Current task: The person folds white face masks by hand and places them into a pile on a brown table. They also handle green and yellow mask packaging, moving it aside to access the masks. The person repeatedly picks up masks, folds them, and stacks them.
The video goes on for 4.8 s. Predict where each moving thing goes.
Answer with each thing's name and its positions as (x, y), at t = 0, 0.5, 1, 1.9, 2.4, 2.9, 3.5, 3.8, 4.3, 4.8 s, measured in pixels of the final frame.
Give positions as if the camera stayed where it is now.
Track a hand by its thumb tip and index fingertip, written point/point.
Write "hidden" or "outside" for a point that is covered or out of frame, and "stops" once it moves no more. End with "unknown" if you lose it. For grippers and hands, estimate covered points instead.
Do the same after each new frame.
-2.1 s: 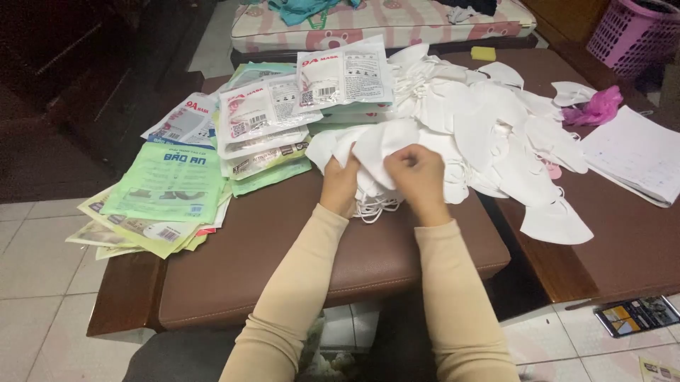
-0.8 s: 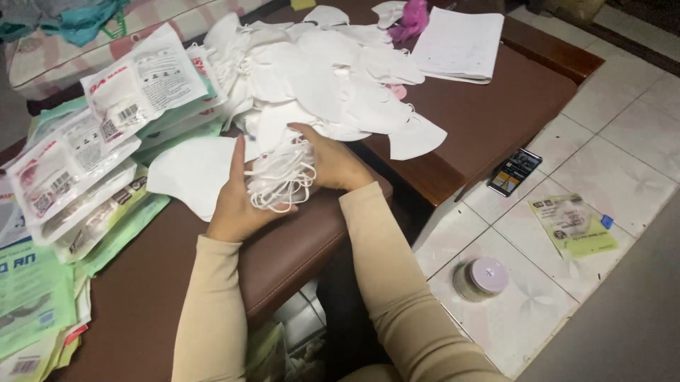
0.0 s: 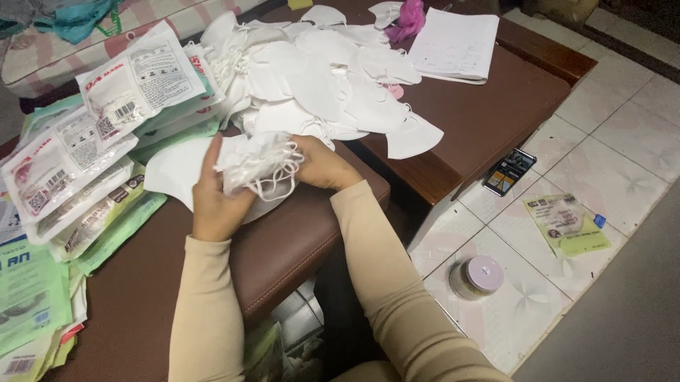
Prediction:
stack of white face masks: (258, 162) (270, 169) (286, 174) (190, 195) (195, 203) stops
left hand: (263, 183)/(218, 135) (289, 205)/(252, 145) (277, 187)/(271, 175) (180, 197)/(166, 175) (189, 200)/(176, 174) stops
right hand: (270, 174)/(266, 151) (275, 177)/(273, 159) (282, 172)/(279, 158) (218, 171)/(214, 151) (220, 187)/(212, 148) (228, 181)/(223, 171) (225, 188)/(222, 167) (221, 186)/(213, 153) (225, 180)/(217, 150) (219, 180)/(211, 149)

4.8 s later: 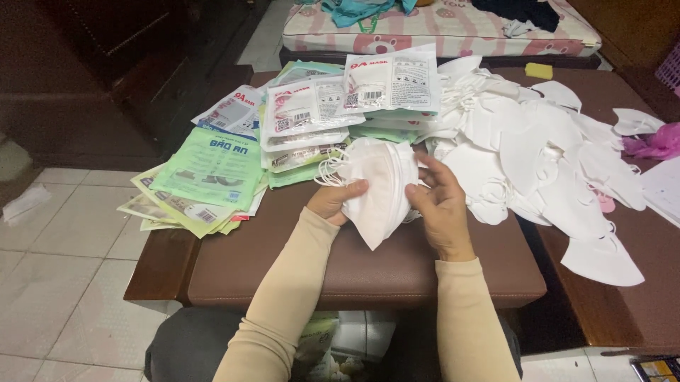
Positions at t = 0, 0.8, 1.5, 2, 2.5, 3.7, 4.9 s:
stack of white face masks: (379, 189) (378, 188) (378, 190) (378, 191) (377, 191) (379, 196) (342, 224)
left hand: (377, 184)/(378, 157) (378, 182)/(379, 155) (380, 183)/(380, 155) (379, 184)/(379, 157) (385, 182)/(386, 154) (269, 198)/(254, 168) (327, 244)/(337, 214)
right hand: (412, 183)/(420, 157) (411, 185)/(410, 170) (410, 186)/(410, 173) (403, 190)/(409, 170) (406, 188)/(409, 173) (394, 195)/(401, 173) (344, 240)/(341, 207)

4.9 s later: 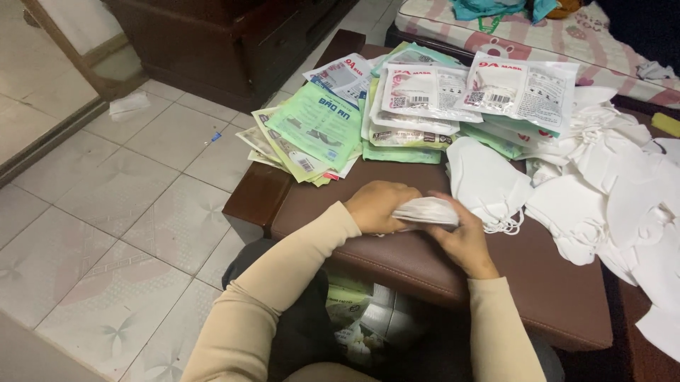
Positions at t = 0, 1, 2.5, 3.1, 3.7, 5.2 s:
stack of white face masks: (425, 212) (415, 224) (516, 187) (426, 247) (409, 264) hidden
green Bao An 9A mask bag: (319, 124) (303, 125) (378, 204) (387, 187) (414, 188) (404, 211)
left hand: (404, 226)/(423, 200) (327, 141)/(333, 136) (413, 229)/(418, 211) (413, 216)/(420, 202) (397, 183)/(400, 177) (451, 266)/(450, 261)
right hand: (421, 227)/(430, 195) (420, 239)/(422, 229) (503, 197)/(515, 188) (437, 258)/(429, 236) (424, 272)/(416, 257) (434, 230)/(431, 216)

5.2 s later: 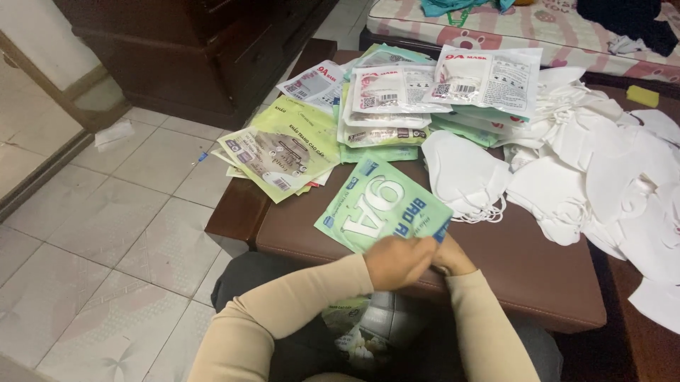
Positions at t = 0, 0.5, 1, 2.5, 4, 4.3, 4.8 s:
green Bao An 9A mask bag: (382, 209) (388, 250) (399, 219) (330, 116) (404, 81) stops
small stack of white face masks: (465, 175) (465, 175) (465, 175) (513, 164) (593, 141) (584, 155) (596, 157)
left hand: (432, 259)/(431, 254) (397, 222)/(394, 219) (400, 197)/(393, 183) (308, 130)/(304, 114) (386, 73)/(358, 58) (409, 78)/(399, 61) (474, 160)/(473, 160)
right hand: (414, 225)/(410, 211) (416, 220)/(417, 208) (425, 206)/(437, 200) (534, 220)/(527, 160) (621, 166)/(622, 156) (600, 175)/(610, 160) (481, 214)/(476, 207)

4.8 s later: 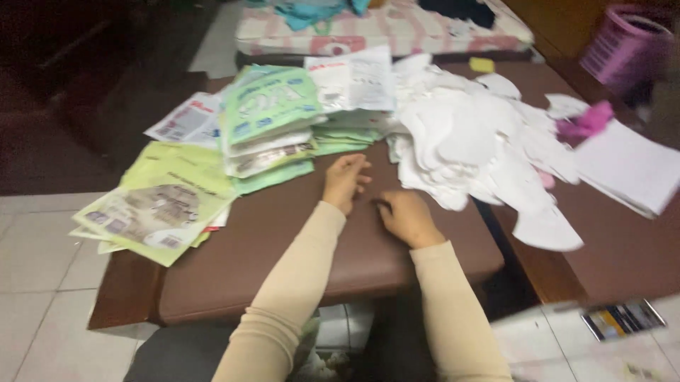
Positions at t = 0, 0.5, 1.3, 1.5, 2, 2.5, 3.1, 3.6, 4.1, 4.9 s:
pink face mask: (546, 180) (546, 180) (498, 166) (485, 162) (453, 152) (396, 155) (390, 158) (388, 177) (530, 157) (531, 167)
loose bunch of white face masks: hidden hidden (502, 180) (496, 173) (413, 140) (366, 202) (366, 202) (366, 202) (366, 202) (358, 189)
left hand: (363, 159)/(363, 159) (356, 165)/(357, 165) (361, 168)/(361, 169) (359, 169)/(359, 168) (351, 150)/(348, 155) (366, 177)/(347, 153) (350, 165)/(350, 151) (366, 168)/(368, 160) (349, 160)/(352, 152) (373, 179)/(366, 136)
right hand: (381, 206)/(377, 201) (508, 149)/(535, 144) (471, 168)/(520, 153) (486, 164)/(518, 152) (402, 167)/(401, 146) (450, 154)/(456, 141) (477, 138)/(470, 134) (396, 177)/(412, 130) (524, 157)/(528, 151) (377, 161)/(382, 146)

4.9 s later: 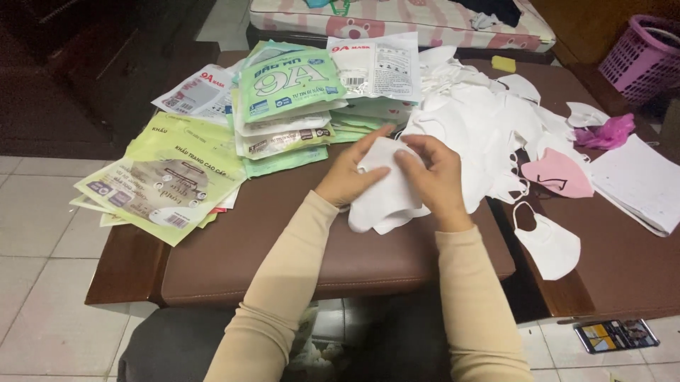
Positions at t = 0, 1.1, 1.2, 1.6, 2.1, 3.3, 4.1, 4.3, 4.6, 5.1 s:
loose bunch of white face masks: (385, 183) (342, 129) (346, 122) (340, 119) (383, 189) (359, 147) (358, 144) (352, 142) (347, 138) (342, 137)
white face mask: hidden (410, 170) (415, 169) (450, 144) (389, 197) hidden hidden hidden hidden hidden
white face mask: hidden hidden hidden (378, 209) (378, 209) (378, 209) (379, 214) (377, 215) (383, 220) (359, 205)
left hand: (391, 172)/(388, 126) (337, 131)/(338, 118) (348, 135)/(345, 119) (344, 139)/(343, 119) (391, 173)/(391, 143) (332, 136)/(335, 124) (329, 132)/(312, 103) (321, 133)/(323, 121) (315, 132)/(317, 120) (314, 132)/(317, 120)
right hand: (397, 153)/(404, 138) (452, 151)/(444, 148) (463, 148)/(456, 144) (505, 125)/(499, 123) (402, 151)/(408, 151) (399, 196)/(407, 191) (381, 182)/(384, 165) (357, 194)/(362, 167) (385, 180)/(379, 175) (364, 231)/(364, 214)

